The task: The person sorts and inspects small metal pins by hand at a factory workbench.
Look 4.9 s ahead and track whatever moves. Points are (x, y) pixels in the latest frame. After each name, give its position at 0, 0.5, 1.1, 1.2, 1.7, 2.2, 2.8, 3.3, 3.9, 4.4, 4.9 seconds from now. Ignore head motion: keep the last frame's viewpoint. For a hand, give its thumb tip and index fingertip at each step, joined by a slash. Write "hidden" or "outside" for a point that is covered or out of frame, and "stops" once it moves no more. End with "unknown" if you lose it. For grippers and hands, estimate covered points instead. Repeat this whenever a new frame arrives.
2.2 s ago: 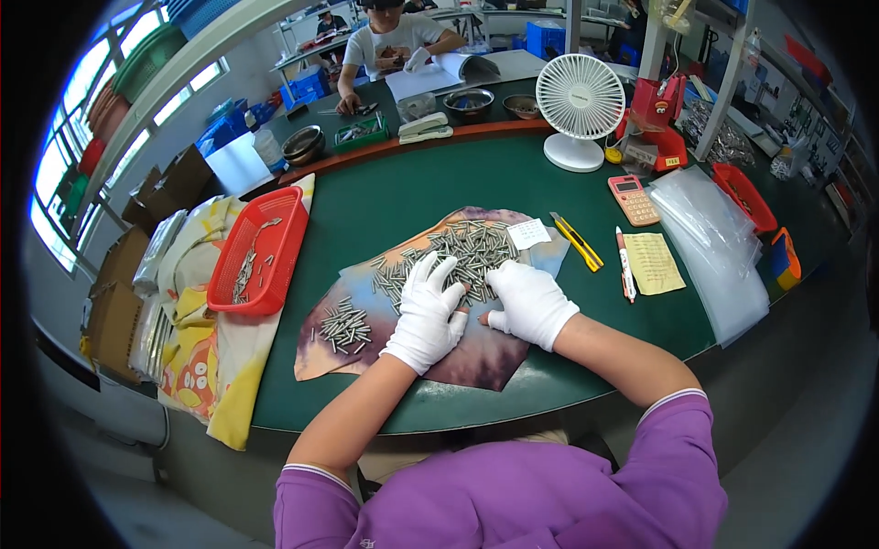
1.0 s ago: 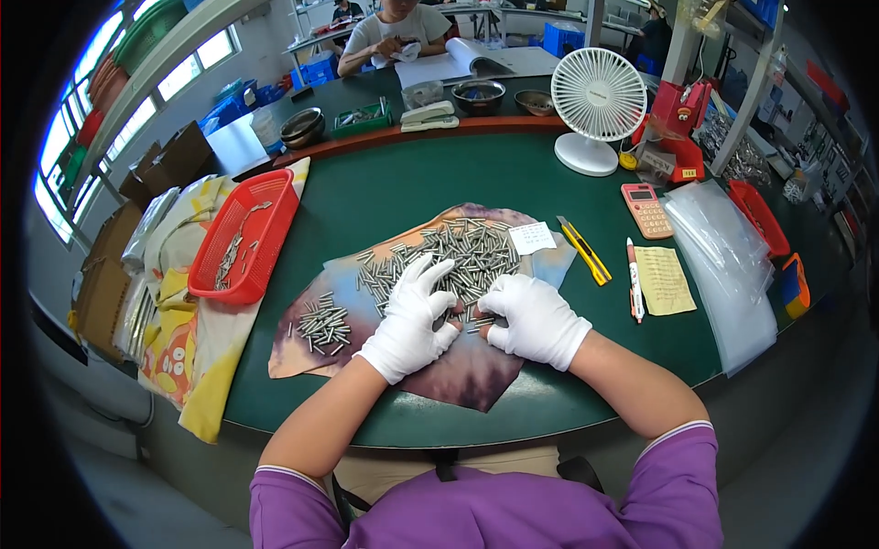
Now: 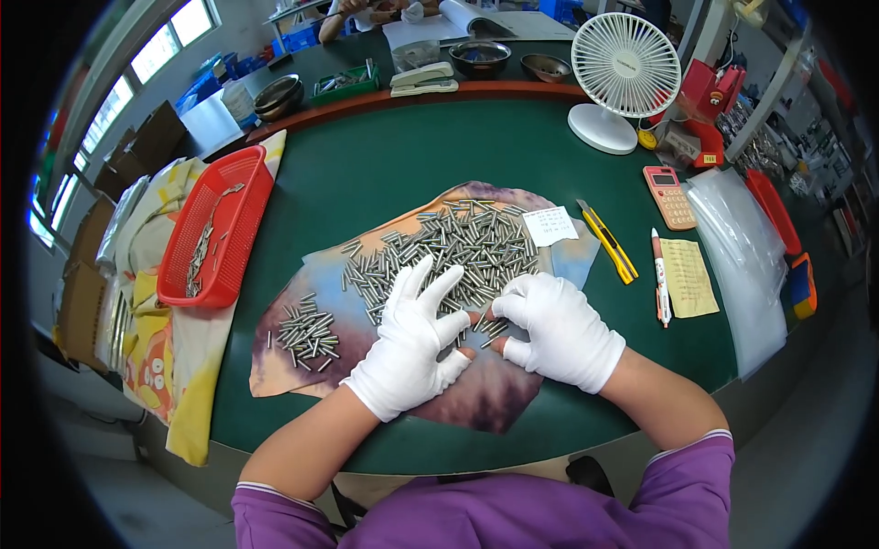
small bunch of metal pins: (486, 331) (479, 345) (481, 344) (481, 343) (486, 340) (483, 355) (486, 348) (315, 304) hidden hidden hidden
left hand: (465, 352)/(465, 320) (464, 356)/(457, 333) (456, 354)/(453, 338) (452, 353)/(453, 338) (455, 348)/(458, 335) (473, 353)/(463, 344) (462, 345)/(451, 337) (304, 305)/(303, 298) (447, 347)/(445, 322) (447, 342)/(452, 316) (443, 345)/(439, 324)
right hand: (502, 340)/(500, 314) (499, 342)/(479, 328) (505, 340)/(498, 329) (503, 342)/(498, 329) (488, 350)/(496, 325) (483, 368)/(480, 343) (487, 367)/(480, 338) (496, 330)/(489, 302) (513, 331)/(480, 315) (507, 332)/(482, 319) (515, 331)/(482, 319)

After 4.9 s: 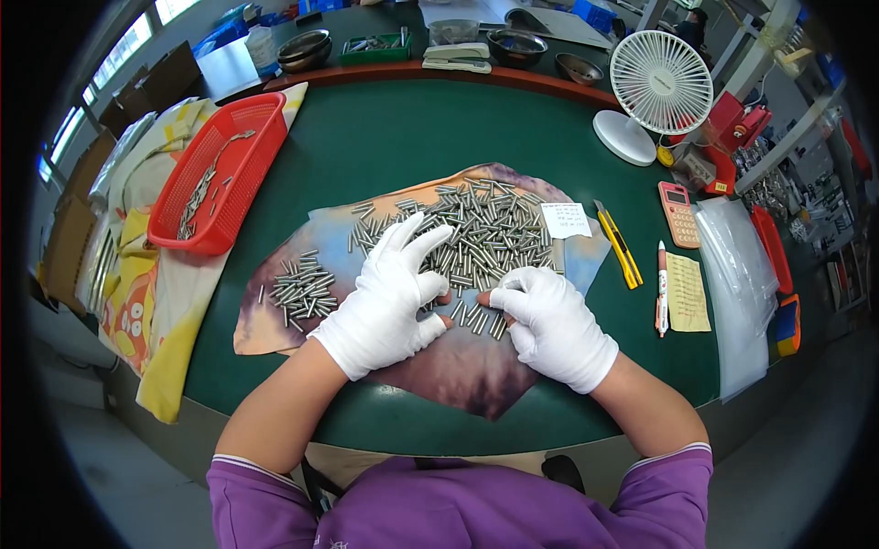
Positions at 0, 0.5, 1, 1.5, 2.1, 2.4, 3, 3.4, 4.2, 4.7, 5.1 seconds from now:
small bunch of metal pins: (479, 318) (488, 326) (485, 333) (490, 335) (486, 335) (471, 331) (479, 334) (479, 337) (478, 342) (476, 340) (481, 333)
left hand: (444, 322)/(444, 300) (449, 335)/(449, 314) (448, 335)/(449, 318) (451, 341)/(454, 323) (451, 336)/(449, 321) (445, 326)/(447, 310) (452, 336)/(454, 315) (464, 341)/(456, 323) (460, 344)/(476, 309) (462, 344)/(479, 302) (473, 342)/(470, 318)
right hand: (518, 319)/(488, 301) (519, 309)/(490, 294) (526, 289)/(471, 275) (512, 304)/(501, 287) (509, 342)/(521, 323) (485, 336)/(501, 314) (487, 355)/(494, 325) (484, 350)/(495, 326) (479, 355)/(488, 329) (482, 346)/(487, 333) (488, 336)/(494, 319)

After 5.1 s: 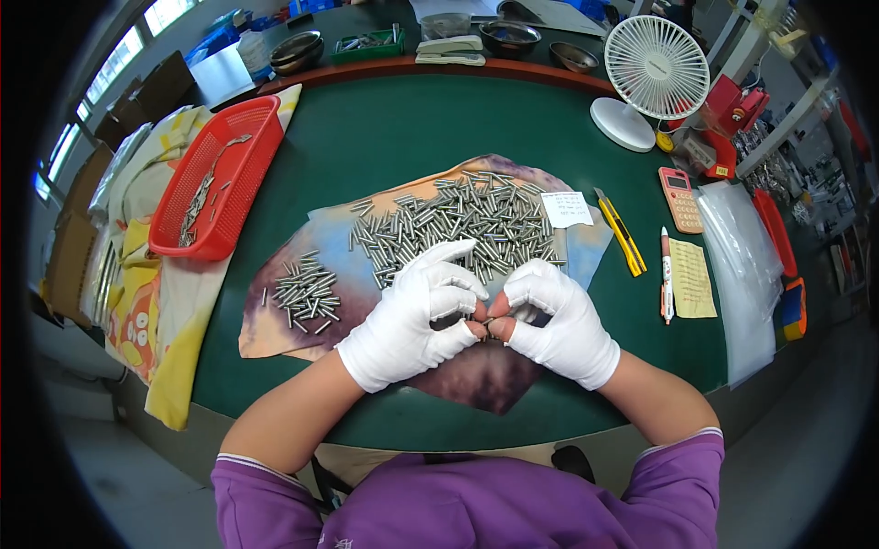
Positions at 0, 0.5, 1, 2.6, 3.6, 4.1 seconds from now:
small bunch of metal pins: (486, 327) (459, 296) (300, 270) hidden hidden hidden
left hand: (478, 336)/(474, 312) (455, 305)/(444, 299) (295, 278)/(290, 271) (446, 334)/(451, 321) (454, 333)/(456, 318) (453, 326)/(452, 318)
right hand: (493, 330)/(499, 312) (500, 321)/(484, 297) (505, 308)/(491, 282) (508, 325)/(494, 313) (504, 330)/(517, 306) (485, 346)/(494, 313)

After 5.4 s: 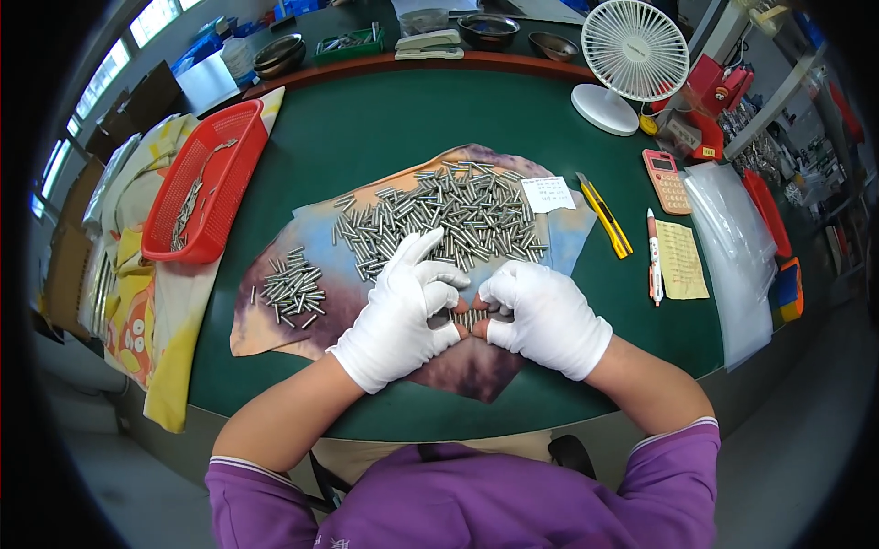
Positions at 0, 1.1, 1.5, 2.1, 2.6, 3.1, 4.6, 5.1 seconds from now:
small bunch of metal pins: (470, 317) (470, 333) (471, 331) (469, 329) (490, 309) (492, 270) (474, 306) (474, 294)
left hand: (459, 329)/(446, 307) (461, 333)/(474, 284) (462, 335)/(463, 302) (463, 338)/(470, 294) (457, 317)/(459, 280) (345, 231)/(348, 214) (478, 336)/(499, 315) (474, 311)/(495, 299)
right hand: (480, 327)/(486, 303) (469, 349)/(472, 322) (470, 344)/(472, 318) (471, 343)/(476, 327) (490, 321)/(490, 306) (485, 264)/(483, 257) (466, 326)/(469, 306) (479, 302)/(471, 274)

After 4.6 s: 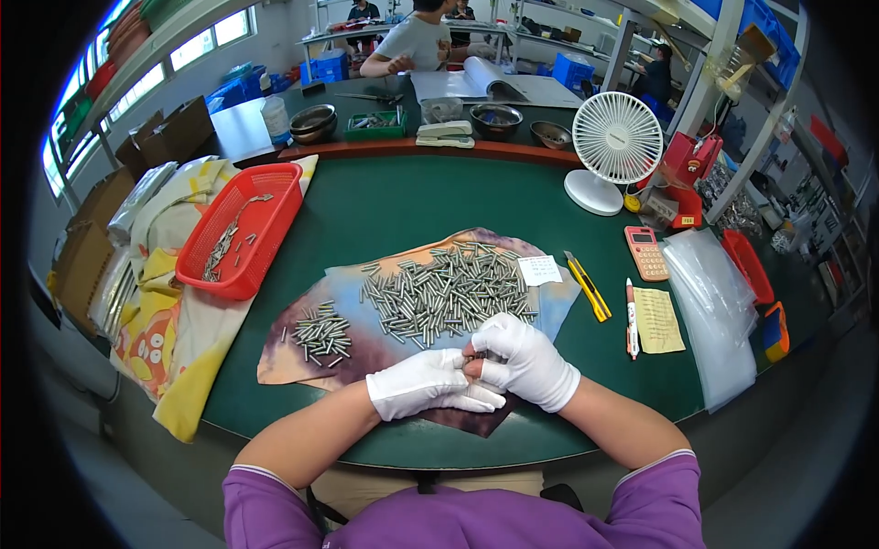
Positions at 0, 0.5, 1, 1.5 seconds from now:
left hand: (478, 381)/(497, 369) (476, 361)/(493, 355) stops
right hand: (468, 374)/(471, 358) (480, 355)/(474, 332) (481, 360)/(469, 337) (484, 361)/(479, 332)

